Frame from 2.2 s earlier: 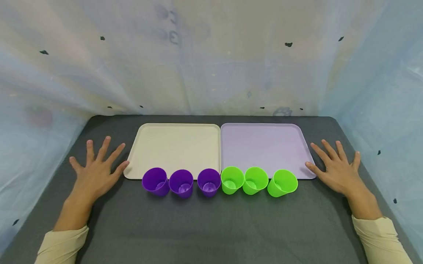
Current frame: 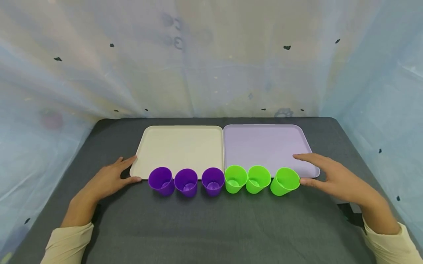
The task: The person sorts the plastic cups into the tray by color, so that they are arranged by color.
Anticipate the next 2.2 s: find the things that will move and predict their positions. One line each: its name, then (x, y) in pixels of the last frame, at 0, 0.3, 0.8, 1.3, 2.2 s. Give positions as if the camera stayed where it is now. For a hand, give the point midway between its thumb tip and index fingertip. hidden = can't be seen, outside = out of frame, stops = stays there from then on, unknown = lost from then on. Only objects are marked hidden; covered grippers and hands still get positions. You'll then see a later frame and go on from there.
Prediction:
green plastic cup: (286, 181) (286, 181) (285, 180) (291, 179) (275, 192)
right hand: (296, 170) (288, 178) (285, 179) (289, 177) (266, 191)

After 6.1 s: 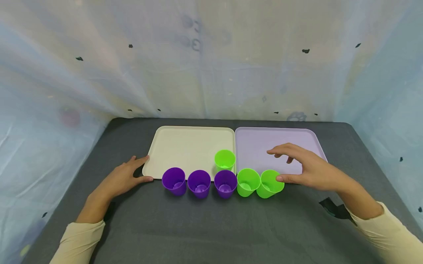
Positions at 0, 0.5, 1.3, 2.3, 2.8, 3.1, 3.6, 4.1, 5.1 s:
green plastic cup: (270, 183) (270, 183) (270, 183) (271, 184) (272, 184) (272, 184) (273, 186) (283, 169) (251, 149)
right hand: (270, 167) (286, 184) (280, 185) (270, 184) (271, 183) (271, 184) (271, 187) (280, 169) (248, 150)

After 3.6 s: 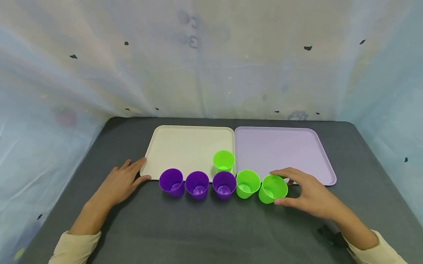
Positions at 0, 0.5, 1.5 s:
green plastic cup: (274, 188) (284, 170) (251, 151)
right hand: (271, 189) (281, 171) (247, 151)

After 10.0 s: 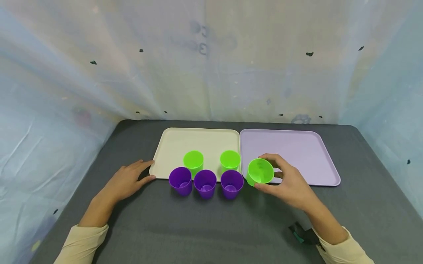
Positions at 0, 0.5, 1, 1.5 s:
green plastic cup: (260, 172) (261, 169) (264, 155) (255, 142)
right hand: (254, 172) (255, 169) (259, 154) (249, 142)

